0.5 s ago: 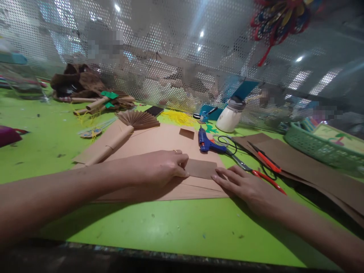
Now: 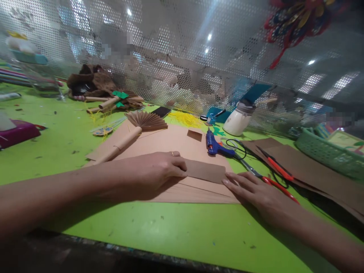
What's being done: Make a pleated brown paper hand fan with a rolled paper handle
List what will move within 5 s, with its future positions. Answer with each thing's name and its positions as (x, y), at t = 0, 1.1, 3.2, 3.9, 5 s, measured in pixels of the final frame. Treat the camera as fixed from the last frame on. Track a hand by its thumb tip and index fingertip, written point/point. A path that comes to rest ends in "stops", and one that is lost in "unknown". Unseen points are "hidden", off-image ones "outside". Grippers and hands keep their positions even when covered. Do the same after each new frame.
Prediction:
brown paper strip: (197, 170) (192, 168) (191, 168) (203, 170) (200, 189)
left hand: (185, 177)/(191, 185) (180, 171)/(184, 173) (166, 177)/(166, 185) (189, 180)/(182, 185) (193, 172)/(195, 177)
right hand: (244, 193)/(222, 182) (203, 182)/(195, 184) (212, 195)/(206, 181) (215, 181)/(216, 188) (211, 177)/(210, 182)

